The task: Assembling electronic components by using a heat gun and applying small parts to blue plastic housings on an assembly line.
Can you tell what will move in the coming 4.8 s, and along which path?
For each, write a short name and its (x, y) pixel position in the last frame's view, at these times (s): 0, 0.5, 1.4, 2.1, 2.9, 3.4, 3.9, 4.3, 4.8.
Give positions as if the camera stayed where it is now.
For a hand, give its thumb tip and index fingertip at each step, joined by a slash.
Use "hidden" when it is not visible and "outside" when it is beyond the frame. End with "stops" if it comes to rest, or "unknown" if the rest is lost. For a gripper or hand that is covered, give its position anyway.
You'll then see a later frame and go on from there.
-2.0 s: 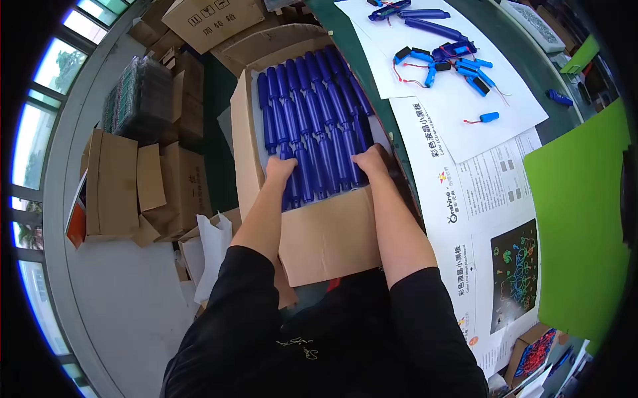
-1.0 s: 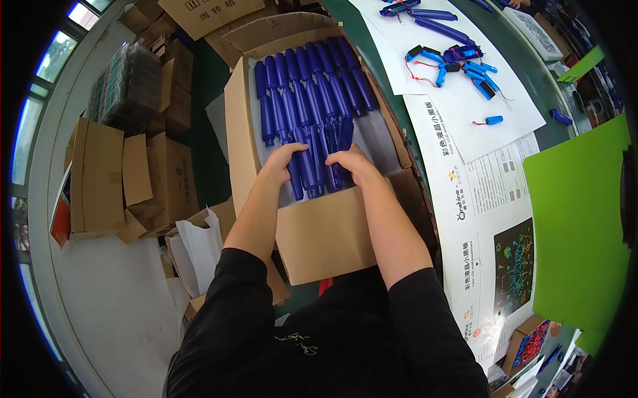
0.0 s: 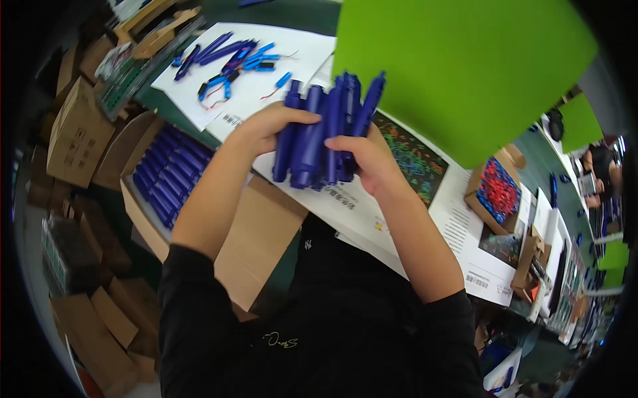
bunch of blue plastic housings: (324, 131) (376, 156) (383, 156) stops
blue plastic housing: hidden (435, 157) (470, 197) (482, 224) (443, 219) (462, 225) (462, 219) (466, 216) (469, 230)
blue plastic housing: hidden hidden (455, 211) (496, 199) stops
white hot glue gun: (538, 279) (538, 279) (538, 279) (538, 279) (544, 287) (544, 292) (584, 315) hidden (556, 295)
left hand: (316, 118)/(322, 114) (346, 115)/(340, 114) (306, 92)/(281, 88) (481, 242)/(482, 228) (444, 218)/(439, 219) (459, 212)/(463, 226) (464, 199)/(468, 218) (468, 196)/(470, 214) (467, 212)/(471, 233)
right hand: (329, 143)/(332, 123) (429, 179)/(434, 179) (461, 221)/(473, 217) (465, 255)/(472, 248) (536, 309)/(543, 305) (535, 305)/(535, 294) (569, 328)/(579, 310) unknown

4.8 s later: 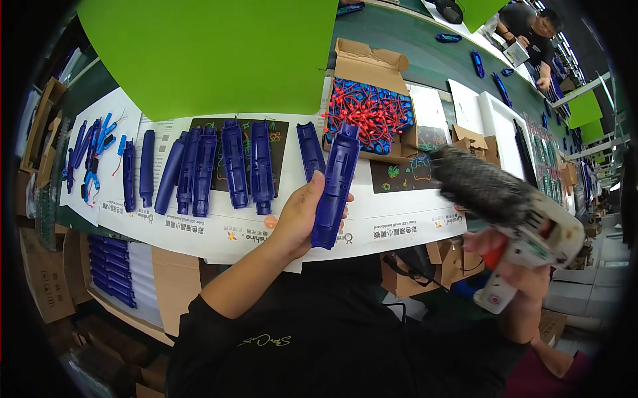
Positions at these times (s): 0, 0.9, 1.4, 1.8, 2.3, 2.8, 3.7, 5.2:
blue plastic housing: (335, 186) (336, 188) (336, 189) (339, 194) (337, 192) (307, 185) (223, 138) (352, 183)
white hot glue gun: (513, 219) (445, 228) (446, 216) (452, 192) (448, 187) (475, 192) hidden (498, 192)
left hand: (314, 170)/(347, 185) (316, 174)/(342, 190) (316, 174)/(340, 193) (324, 181)/(347, 199) (321, 180)/(341, 195) (284, 177)/(312, 179) (198, 141)/(263, 120) (382, 215)/(368, 190)
right hand: (505, 274)/(495, 230) (432, 279)/(431, 272) (434, 264)/(434, 257) (441, 251)/(441, 244) (448, 234)/(436, 211) (477, 243)/(470, 200) (461, 147)/(462, 147) (386, 216)/(380, 197)

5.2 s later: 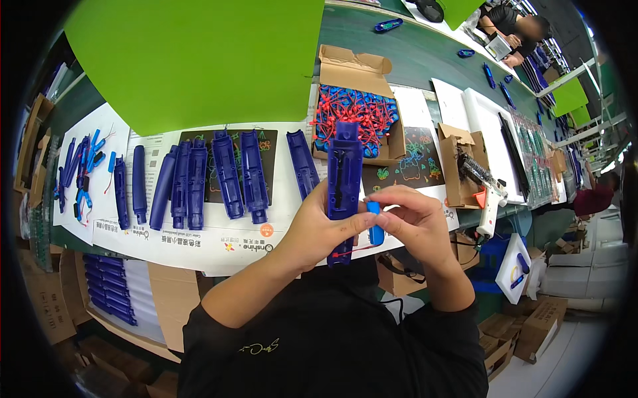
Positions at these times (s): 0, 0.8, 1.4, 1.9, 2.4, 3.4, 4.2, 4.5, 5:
blue plastic housing: (344, 189) (360, 206) (365, 206) (399, 167) (405, 53) (403, 67) stops
blue plastic housing: (303, 165) (303, 165) (303, 165) (303, 165) (303, 165) (329, 181) (316, 211) stops
white hot glue gun: (486, 189) (486, 189) (486, 189) (486, 189) (491, 185) (499, 177) (585, 223) (484, 224) (412, 228)
small blue battery with red wire: (375, 222) (364, 206) (365, 208) (392, 178) (406, 57) (411, 56) hidden hidden hidden
left hand: (375, 218)/(360, 195) (336, 189)/(368, 215) (359, 202)/(372, 211) (399, 191)/(397, 179) (270, 186)/(271, 166) (353, 204)/(331, 179) (297, 171)/(333, 185) (296, 173)/(332, 181) (297, 173)/(335, 180)
right hand: (379, 219)/(372, 201) (375, 196)/(376, 184) (367, 202)/(370, 186) (393, 181)/(373, 158) (402, 42)/(408, 49) (497, 203)/(497, 195) (567, 238)/(581, 200) (496, 280)/(497, 226) (422, 283)/(412, 267)

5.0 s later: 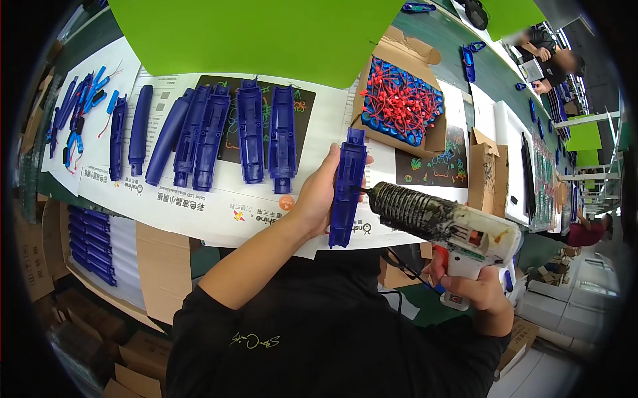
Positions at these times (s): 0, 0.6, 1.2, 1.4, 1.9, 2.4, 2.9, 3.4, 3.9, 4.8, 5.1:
blue plastic housing: (347, 189) (352, 192) (350, 192) (350, 192) (350, 191) (350, 193) (338, 187) (334, 188) (317, 192) (363, 198) (372, 210)
white hot glue gun: (459, 229) (453, 217) (448, 222) (448, 225) (448, 210) (452, 207) (463, 216) (503, 205) stops
small blue battery with red wire: hidden hidden hidden hidden hidden hidden hidden hidden hidden (397, 203) (407, 223)
left hand: (331, 144)/(369, 160) (341, 150)/(373, 167) (337, 150)/(370, 166) (339, 150)/(372, 167) (339, 150)/(369, 168) (339, 151)/(363, 177) (311, 143)/(349, 156) (316, 145)/(353, 161) (293, 142)/(335, 161) (403, 199)/(393, 178) (403, 207)/(393, 194)
right hand: (445, 285)/(439, 267) (441, 266)/(438, 255) (442, 267)/(437, 237) (444, 270)/(438, 241) (448, 259)/(441, 223) (451, 254)/(446, 216) (483, 255)/(484, 212) (512, 219)/(503, 218) (427, 148)/(433, 147) (422, 217)/(425, 194) (418, 214)/(410, 202)

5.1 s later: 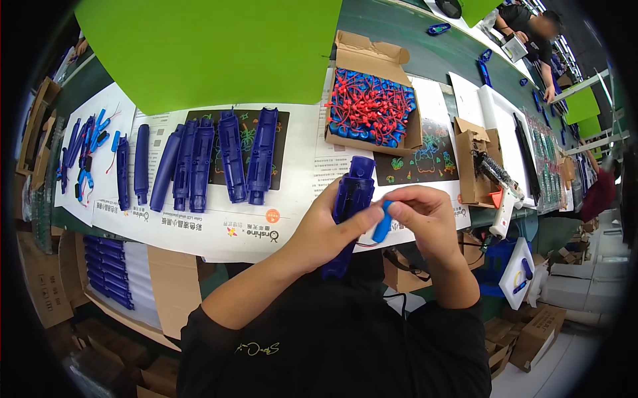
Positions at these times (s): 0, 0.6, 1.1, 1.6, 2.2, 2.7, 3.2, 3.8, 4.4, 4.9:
blue plastic housing: (349, 214) (352, 216) (354, 221) (359, 214) (352, 203) (369, 193) (340, 211) (365, 174) (421, 46) (436, 58)
small blue battery with red wire: (383, 222) (366, 215) (356, 216) (356, 218) (350, 200) (367, 191) (342, 199) (364, 166) (417, 39) (435, 57)
left hand: (374, 206)/(368, 196) (334, 174)/(365, 189) (339, 178)/(368, 190) (339, 182)/(364, 183) (368, 213)/(367, 180) (382, 203)/(364, 148) (352, 210)/(349, 169) (378, 179)/(370, 140) (354, 169)/(355, 143) (321, 224)/(328, 210)
right hand: (391, 211)/(384, 200) (371, 207)/(370, 196) (360, 214)/(362, 201) (356, 205)/(361, 193) (403, 184)/(395, 166) (385, 199)/(392, 197) (580, 152)/(571, 167) (393, 195)/(366, 189) (437, 53)/(426, 54) (440, 52)/(449, 54)

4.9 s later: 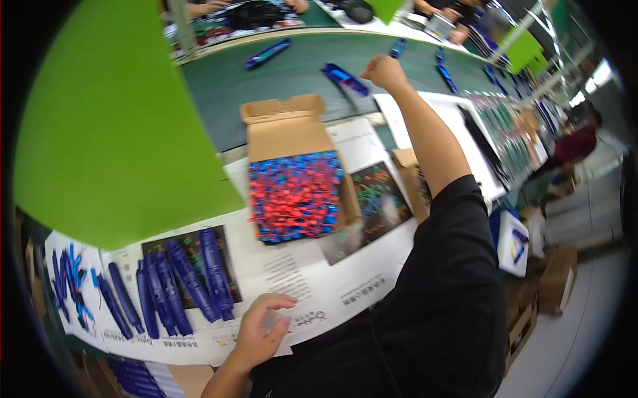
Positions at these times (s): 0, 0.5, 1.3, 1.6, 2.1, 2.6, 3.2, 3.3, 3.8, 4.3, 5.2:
white hot glue gun: (465, 203) (465, 203) (474, 222) (456, 228) (451, 223) (453, 220) (459, 220) (460, 219) (461, 215) stops
black glue stick: hidden hidden hidden hidden hidden (500, 138) (560, 249) (560, 248) (566, 244) (569, 229) (547, 247)
left hand: (289, 318)/(291, 305) (427, 283)/(428, 268) (481, 259)/(471, 252) (470, 265)/(463, 260) (454, 268)/(449, 263) (453, 268)/(447, 265) (466, 263)/(457, 265) (467, 263)/(458, 264) (468, 262)/(460, 262) stops
right hand: (365, 76)/(375, 74) (498, 210)/(495, 223) (458, 270)/(473, 262) (449, 277)/(469, 270) (515, 169)/(515, 168) (501, 152)/(502, 150) (535, 238)/(535, 231) (527, 233)/(531, 228) (518, 229)/(526, 225) (512, 223)/(517, 219) (534, 255)/(547, 230)

